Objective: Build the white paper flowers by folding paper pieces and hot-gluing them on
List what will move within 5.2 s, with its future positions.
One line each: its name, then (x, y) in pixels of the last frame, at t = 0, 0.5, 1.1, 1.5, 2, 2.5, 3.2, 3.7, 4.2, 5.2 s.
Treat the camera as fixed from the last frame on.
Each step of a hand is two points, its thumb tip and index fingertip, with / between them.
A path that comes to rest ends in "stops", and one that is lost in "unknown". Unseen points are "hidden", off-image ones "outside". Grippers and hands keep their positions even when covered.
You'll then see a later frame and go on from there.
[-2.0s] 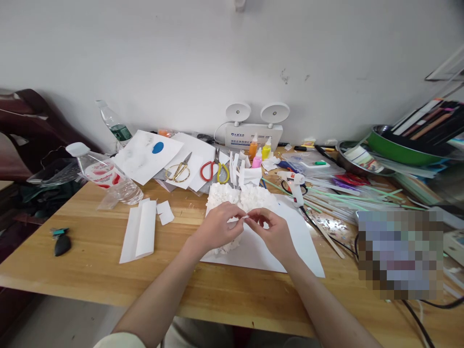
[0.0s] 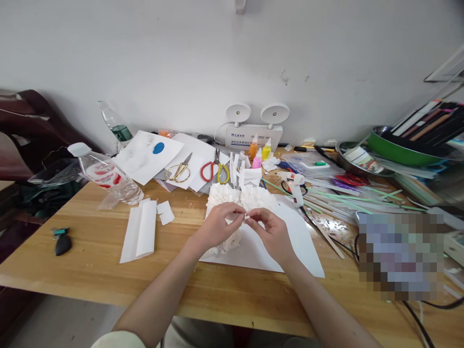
left hand: (244, 215)/(248, 218) (244, 219)/(252, 216) (245, 217)/(249, 216) (245, 219)/(246, 220) (242, 216)/(244, 218) (241, 217)/(244, 218) (245, 217)/(250, 217) (245, 220)/(251, 206) (242, 215)/(245, 216) (243, 214)/(252, 215)

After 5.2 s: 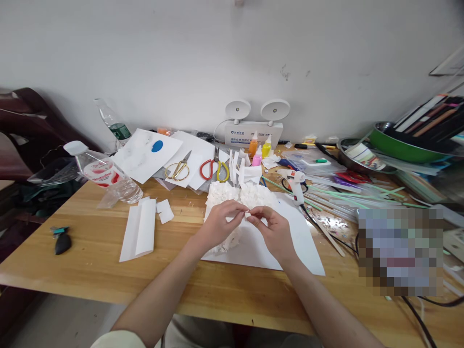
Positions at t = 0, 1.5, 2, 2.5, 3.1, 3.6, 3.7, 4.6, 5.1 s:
left hand: (243, 213)/(251, 214) (245, 213)/(248, 213) (245, 212)/(252, 213) (245, 214)/(254, 208) (245, 212)/(248, 212) (245, 210)/(249, 210) (246, 211)/(249, 212) (248, 213)/(253, 211) (253, 217)/(250, 211)

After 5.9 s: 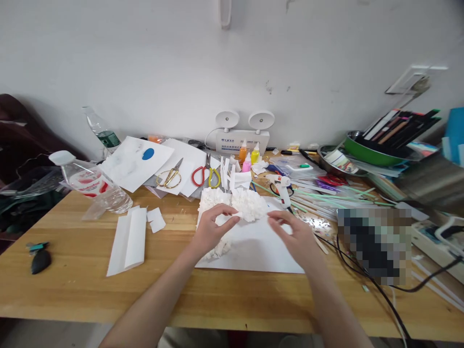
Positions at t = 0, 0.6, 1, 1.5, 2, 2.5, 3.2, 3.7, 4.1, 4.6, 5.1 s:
small white paper petal: (239, 215) (237, 211) (233, 209) (227, 203) (229, 206) (230, 208) stops
white hot glue gun: (283, 188) (283, 188) (284, 183) (309, 180) (281, 210) (274, 210) stops
left hand: (237, 218)/(237, 215) (236, 215)/(235, 213) (232, 212)/(231, 208) (227, 206)/(225, 204) (230, 210)/(228, 208) (231, 211)/(229, 209) stops
right hand: (271, 221)/(269, 217) (339, 224)/(332, 219) (275, 189)/(282, 188) (290, 188)/(285, 185) (270, 223)/(265, 219) (264, 220)/(261, 225) (261, 226)/(264, 235) (263, 227)/(266, 234) stops

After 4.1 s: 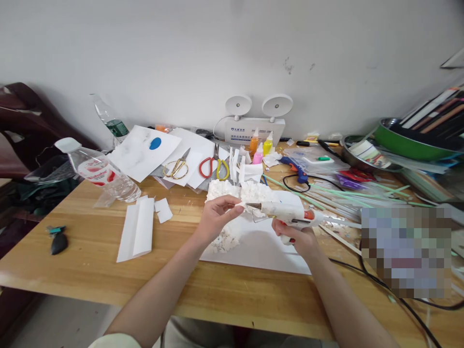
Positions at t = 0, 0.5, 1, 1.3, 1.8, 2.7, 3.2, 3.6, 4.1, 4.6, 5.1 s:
small white paper petal: (242, 205) (242, 205) (241, 204) (241, 204) (241, 203) (241, 203) (240, 202) (240, 202) (236, 199) (234, 198) (223, 225)
white hot glue gun: (287, 211) (288, 211) (289, 210) (288, 209) (288, 210) (289, 210) (288, 210) (296, 202) (296, 178) (293, 177) (299, 184)
left hand: (243, 208)/(242, 206) (243, 208)/(241, 205) (242, 208)/(241, 204) (242, 208)/(241, 204) (241, 207)/(239, 203) (240, 207)/(239, 203) (240, 207)/(238, 203) (240, 206)/(238, 202) (236, 203)/(235, 201) (234, 204)/(234, 200) (224, 228)/(229, 226)
right hand: (276, 225)/(281, 232) (276, 225)/(282, 232) (276, 225)/(280, 230) (275, 225)/(277, 227) (274, 226)/(279, 229) (276, 225)/(278, 226) (275, 225)/(277, 224) (281, 208)/(281, 213) (287, 180)/(291, 182) (286, 182)/(295, 181) (301, 216)/(305, 206)

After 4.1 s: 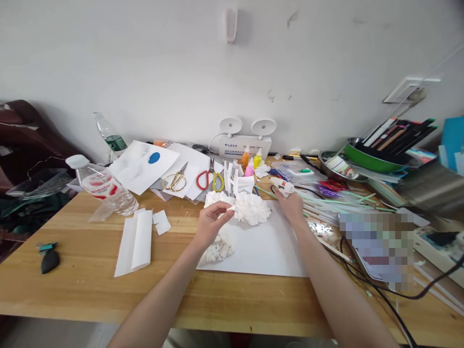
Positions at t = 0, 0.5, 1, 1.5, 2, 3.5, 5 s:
small white paper petal: (233, 208) (230, 210) (226, 245) (221, 283) (221, 286) (230, 270) (225, 268)
left hand: (233, 211)/(232, 210) (232, 212)/(231, 209) (224, 234)/(228, 232) (214, 269)/(217, 271) (214, 278)/(217, 278) (219, 265)/(221, 270) (219, 262)/(219, 261)
right hand: (276, 190)/(280, 192) (276, 193)/(283, 191) (289, 222)/(292, 213) (245, 255)/(237, 256) (232, 268)/(220, 269) (228, 258)/(222, 256) (226, 257)/(223, 257)

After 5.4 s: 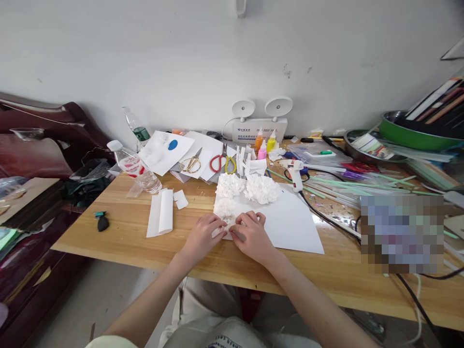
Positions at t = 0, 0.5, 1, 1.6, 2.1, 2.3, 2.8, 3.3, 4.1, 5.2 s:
flat wooden stick: hidden hidden hidden (237, 237) (237, 238) (239, 239) (239, 240) (239, 242) (247, 243) (247, 249)
left hand: (225, 231)/(228, 228) (219, 225)/(223, 220) (219, 229)/(225, 223) (223, 230)/(228, 225) (225, 231)/(229, 225) (225, 230)/(229, 226) (225, 231)/(230, 226) (225, 232)/(229, 227) (225, 231)/(229, 227) (228, 238)/(233, 240)
right hand: (233, 231)/(230, 233) (327, 208)/(325, 207) (342, 214)/(343, 216) (248, 247)/(242, 243) (244, 244)/(238, 241) (246, 244)/(240, 241) (246, 246)/(240, 241) (246, 248)/(240, 244) (254, 247)/(249, 243) (254, 253)/(251, 252)

